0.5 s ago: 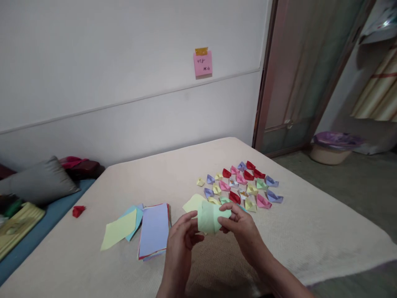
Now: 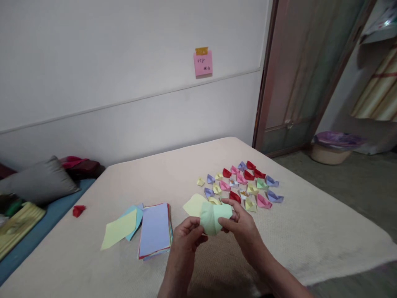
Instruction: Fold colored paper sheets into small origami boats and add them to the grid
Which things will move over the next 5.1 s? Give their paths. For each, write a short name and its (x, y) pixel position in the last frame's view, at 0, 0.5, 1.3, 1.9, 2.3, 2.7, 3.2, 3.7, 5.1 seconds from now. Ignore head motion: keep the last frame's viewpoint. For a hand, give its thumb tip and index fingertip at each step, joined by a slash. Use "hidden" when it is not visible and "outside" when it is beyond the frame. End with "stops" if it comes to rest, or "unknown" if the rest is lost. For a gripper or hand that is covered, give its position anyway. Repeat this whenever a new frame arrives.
light green paper sheet: (214, 218) (211, 219) (209, 220) (207, 223) stops
left hand: (204, 226)/(205, 224) (205, 227)/(205, 228) (209, 229)/(192, 208) (207, 229)/(193, 214) (207, 229)/(196, 219) (204, 227)/(198, 222) (207, 229)/(205, 228) (207, 228)/(206, 222) (201, 229)/(202, 227)
right hand: (220, 217)/(222, 201) (218, 220)/(220, 202) (217, 221)/(220, 207) (217, 222)/(218, 220) (216, 223)/(217, 219) (216, 225)/(212, 206) (215, 228)/(212, 211) (216, 226)/(213, 216) (221, 225)/(218, 228)

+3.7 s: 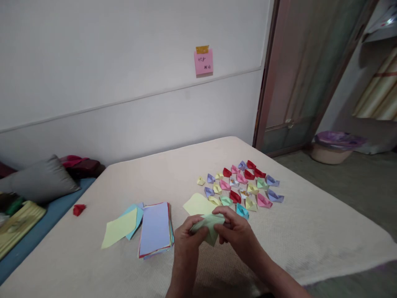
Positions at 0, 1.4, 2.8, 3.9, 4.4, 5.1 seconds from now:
left hand: (207, 227)/(206, 221) (201, 228)/(203, 226) (196, 221)/(194, 222) (203, 222)/(201, 217) (200, 223)/(195, 215) (201, 222)/(203, 225)
right hand: (216, 225)/(214, 215) (222, 224)/(219, 227) (214, 225)/(217, 232) (210, 228)/(204, 224) (211, 227)/(206, 224) (209, 228)/(206, 229)

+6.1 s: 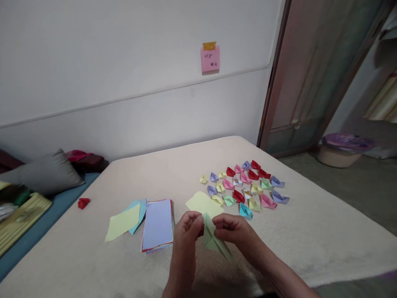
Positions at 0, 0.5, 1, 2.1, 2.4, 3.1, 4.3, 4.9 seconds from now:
light green paper sheet: (211, 234) (210, 240) (212, 225) (216, 224) stops
left hand: (203, 216)/(204, 218) (206, 217)/(205, 228) (200, 217)/(199, 226) (214, 222)/(219, 228) (215, 223)/(219, 229) (215, 223)/(219, 231) (210, 223)/(214, 230) (214, 223)/(218, 232)
right hand: (214, 231)/(210, 228) (215, 236)/(211, 234) (223, 218)/(223, 211) (221, 219)/(220, 217) (221, 217)/(222, 217) (222, 214)/(224, 213) (225, 219)/(226, 221) (221, 216)/(224, 222)

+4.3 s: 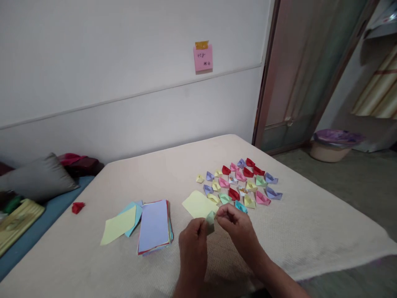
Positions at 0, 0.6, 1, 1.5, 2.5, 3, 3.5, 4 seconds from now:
light green paper sheet: (210, 223) (212, 224) (214, 230) (207, 225) (210, 233) (211, 234) (209, 238) (199, 236)
left hand: (205, 222)/(209, 229) (208, 222)/(213, 231) (212, 224)/(215, 233) (207, 223)/(208, 217) (202, 224)/(205, 219) (205, 224)/(208, 223) (204, 222)/(207, 226) (192, 215)/(187, 213)
right hand: (219, 218)/(220, 220) (215, 215)/(218, 220) (214, 218)/(215, 211) (210, 222)/(206, 224) (210, 226)/(214, 235) (211, 227)/(216, 235) (210, 231)/(211, 238) (210, 247)/(207, 242)

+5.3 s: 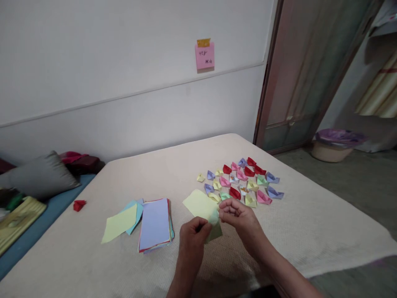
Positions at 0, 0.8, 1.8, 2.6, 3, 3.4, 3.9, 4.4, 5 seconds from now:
light green paper sheet: (214, 223) (214, 224) (215, 225) (217, 229) (217, 229) (219, 222) (219, 222) (218, 226) (219, 235)
left hand: (212, 224)/(213, 232) (210, 224)/(210, 233) (211, 225)/(210, 234) (214, 227)/(212, 236) (213, 228)/(213, 236) (211, 228)/(210, 215) (210, 231)/(214, 224) (213, 230)/(215, 230) (218, 234)/(216, 235)
right hand: (219, 213)/(221, 209) (221, 212)/(223, 206) (220, 216)/(222, 209) (221, 209)/(219, 213) (218, 220)/(218, 214) (226, 210)/(225, 203) (226, 211)/(224, 205) (225, 217)/(223, 213) (217, 230)/(215, 224)

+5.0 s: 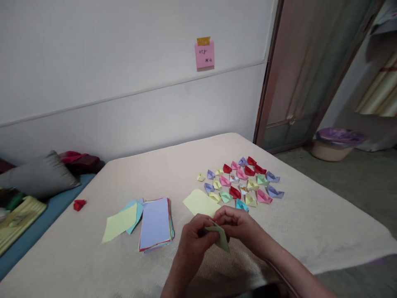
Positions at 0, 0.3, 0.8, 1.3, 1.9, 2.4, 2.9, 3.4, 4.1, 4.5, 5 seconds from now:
light green paper sheet: (220, 234) (214, 230) (215, 223) (214, 224) (213, 223) (213, 218) (211, 217) (211, 219) (207, 217) (209, 218) (210, 219)
left hand: (218, 234)/(216, 234) (214, 228)/(204, 215) (213, 226)/(203, 215) (212, 225)/(210, 222) (209, 220)/(209, 215) (206, 222)/(209, 222) (209, 222)/(207, 216) (207, 220)/(209, 221) (208, 220)/(205, 218) (211, 222)/(206, 214) (211, 223)/(206, 213)
right hand: (217, 230)/(216, 224) (215, 222)/(212, 226) (219, 218)/(218, 214) (217, 220)/(217, 214) (219, 217)/(219, 216) (223, 217)/(219, 218) (219, 220)/(215, 212) (217, 219)/(215, 222) (216, 220)/(220, 222) (218, 220)/(217, 215) (217, 221)/(219, 223)

